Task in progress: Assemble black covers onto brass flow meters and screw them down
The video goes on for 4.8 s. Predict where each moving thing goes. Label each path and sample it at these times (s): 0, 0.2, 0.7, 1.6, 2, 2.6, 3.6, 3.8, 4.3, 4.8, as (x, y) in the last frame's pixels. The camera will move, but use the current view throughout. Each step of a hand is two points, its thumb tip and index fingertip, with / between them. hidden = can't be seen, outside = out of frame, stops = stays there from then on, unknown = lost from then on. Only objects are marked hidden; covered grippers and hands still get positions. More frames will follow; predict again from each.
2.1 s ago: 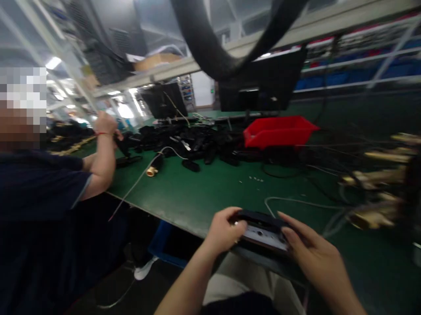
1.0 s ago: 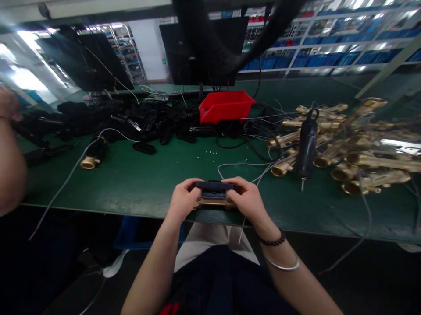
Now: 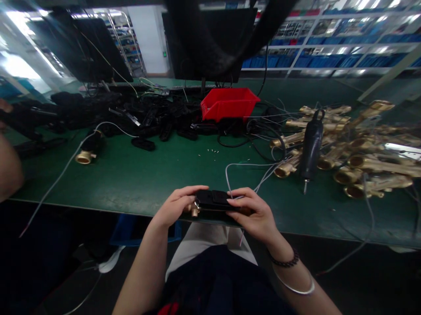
brass flow meter: (212, 209) (212, 210) (213, 210) (223, 207) (225, 208) (216, 208) (221, 209) (217, 214) (217, 213) (224, 206)
black plastic cover: (213, 199) (214, 200) (216, 203) (217, 204) (219, 205) (216, 204) (216, 206) (202, 206) (202, 204) (218, 202)
left hand: (196, 199)/(207, 189) (199, 195)/(207, 191) (200, 198)/(208, 192) (215, 209)/(213, 195) (217, 209)/(213, 195) (220, 211)/(214, 195) (218, 211)/(212, 191) (210, 210)/(206, 187) (205, 205)/(203, 185) (212, 208)/(211, 192)
right hand: (230, 210)/(228, 205) (230, 210)/(227, 206) (230, 212)/(225, 207) (256, 153)/(251, 153) (248, 157)/(246, 159) (226, 211)/(227, 206) (208, 180)/(211, 178) (201, 209)/(209, 207) (201, 204)/(202, 191) (297, 149)/(309, 141)

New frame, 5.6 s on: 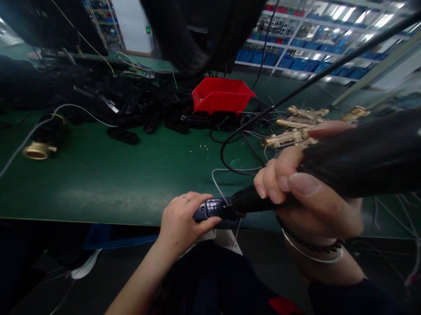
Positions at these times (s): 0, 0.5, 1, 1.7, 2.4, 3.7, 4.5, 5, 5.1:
brass flow meter: (217, 213) (217, 213) (218, 216) (220, 217) (218, 217) hidden hidden (42, 176) (42, 176)
black plastic cover: (212, 207) (213, 208) (210, 210) (212, 213) (211, 213) hidden hidden (45, 170) (45, 170)
black electric screwdriver: (335, 168) (310, 154) hidden (261, 140) (261, 142) (299, 147) (324, 140) stops
brass flow meter: (281, 163) (281, 163) (281, 163) (281, 163) (281, 163) (281, 163) (278, 167) (318, 204) (291, 200)
left hand: (214, 214)/(210, 198) (215, 214)/(209, 198) (216, 217)/(209, 201) (218, 218)/(208, 202) (216, 216)/(205, 207) (155, 177)/(149, 162) (161, 180)/(159, 171) (217, 197)/(216, 199) (241, 210)/(244, 210)
right hand: (297, 171)/(316, 134) (243, 181)/(265, 155) unknown

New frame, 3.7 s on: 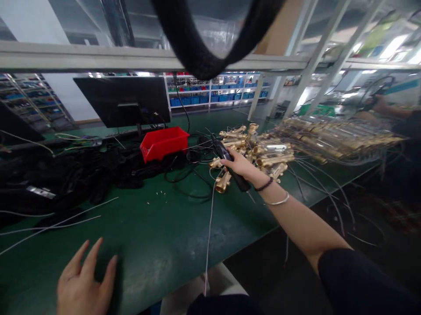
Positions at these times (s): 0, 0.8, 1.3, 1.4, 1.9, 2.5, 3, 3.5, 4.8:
black electric screwdriver: (232, 166) (243, 155) stops
brass flow meter: (224, 180) (226, 187) (229, 221) (211, 227) (177, 256) (176, 259) (189, 246) (185, 248) (185, 248)
left hand: (111, 256)/(103, 240) (118, 257)/(117, 246) (173, 249)/(181, 248) (183, 257)/(204, 248) (162, 272)/(168, 253) (178, 253)/(181, 237) (180, 261)/(182, 244) (121, 207)/(123, 201) (147, 187)/(148, 180)
right hand: (221, 161)/(223, 150) (231, 183)/(224, 184) (220, 222)/(221, 209) (204, 234)/(204, 213) (201, 279)/(172, 229) (141, 267)/(140, 264) (183, 164)/(178, 165) (211, 160)/(206, 160) (206, 163)/(202, 164)

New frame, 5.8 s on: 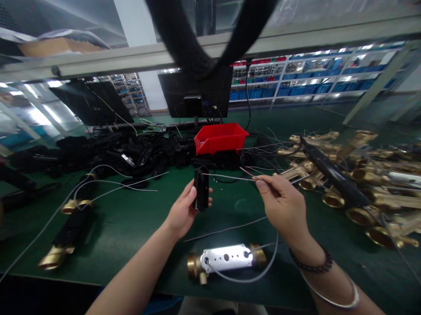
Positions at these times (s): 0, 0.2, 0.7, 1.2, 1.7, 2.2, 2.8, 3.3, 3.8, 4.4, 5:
brass flow meter: (227, 260) (227, 260) (227, 260) (227, 260) (227, 260) (227, 260) (227, 260) (227, 260) (229, 259) (212, 259) (209, 260)
black plastic cover: (201, 188) (202, 189) (212, 198) (213, 198) (219, 204) (217, 201) (226, 203) (229, 210) (267, 206) (305, 230) (258, 235)
left hand: (197, 186)/(200, 179) (196, 186)/(201, 179) (209, 197)/(212, 183) (212, 200)/(213, 184) (221, 214)/(223, 192) (216, 208)/(213, 187) (225, 216)/(230, 200) (226, 211)/(234, 202) (250, 262)/(254, 249) (259, 245)/(260, 250) (257, 252)/(258, 248)
right hand: (260, 181)/(253, 180) (257, 182)/(253, 181) (234, 198)/(224, 193) (237, 197)/(227, 192) (231, 200)/(234, 203) (230, 199)/(230, 193) (234, 196)/(228, 189) (262, 182)/(251, 174) (287, 206)/(266, 207) (307, 267)/(289, 229) (272, 266)/(263, 230)

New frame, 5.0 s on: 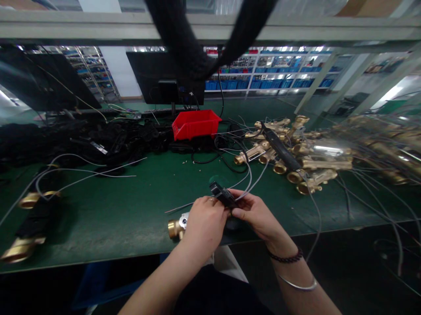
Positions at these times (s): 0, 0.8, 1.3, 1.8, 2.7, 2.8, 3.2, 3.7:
brass flow meter: (187, 224) (203, 221) (203, 220) (202, 222) (203, 215) (203, 216) (203, 216) (203, 221)
black plastic cover: (224, 196) (203, 204) (199, 205) (200, 209) (200, 204) (200, 204) (200, 203) (201, 211)
left hand: (224, 210)/(225, 209) (188, 217)/(196, 217) (187, 213)/(191, 204) (184, 217)/(193, 207) (183, 212)/(191, 202) (182, 211)/(191, 203) (182, 210)/(191, 202) (183, 215)/(192, 205)
right hand: (232, 214)/(228, 193) (217, 212)/(210, 201) (213, 197)/(207, 205) (212, 211)/(206, 203) (211, 205)/(212, 198) (212, 205)/(212, 198) (215, 208)/(210, 196) (217, 215)/(214, 210)

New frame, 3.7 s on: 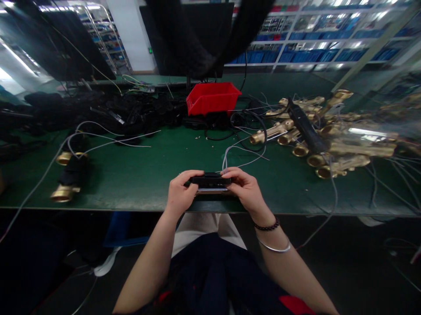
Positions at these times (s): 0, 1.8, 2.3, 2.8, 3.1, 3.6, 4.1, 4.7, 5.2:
black plastic cover: (210, 180) (210, 187) (211, 187) (213, 187) (212, 187) (214, 188) (214, 188) (213, 187) (205, 190)
left hand: (193, 182)/(202, 175) (202, 197)/(204, 184) (199, 193)/(204, 180) (218, 197)/(212, 180) (214, 196)/(210, 180) (213, 195)/(210, 181) (213, 195)/(210, 181) (214, 195)/(210, 181) (213, 194)/(205, 186)
right hand: (226, 185)/(223, 180) (224, 196)/(219, 189) unknown

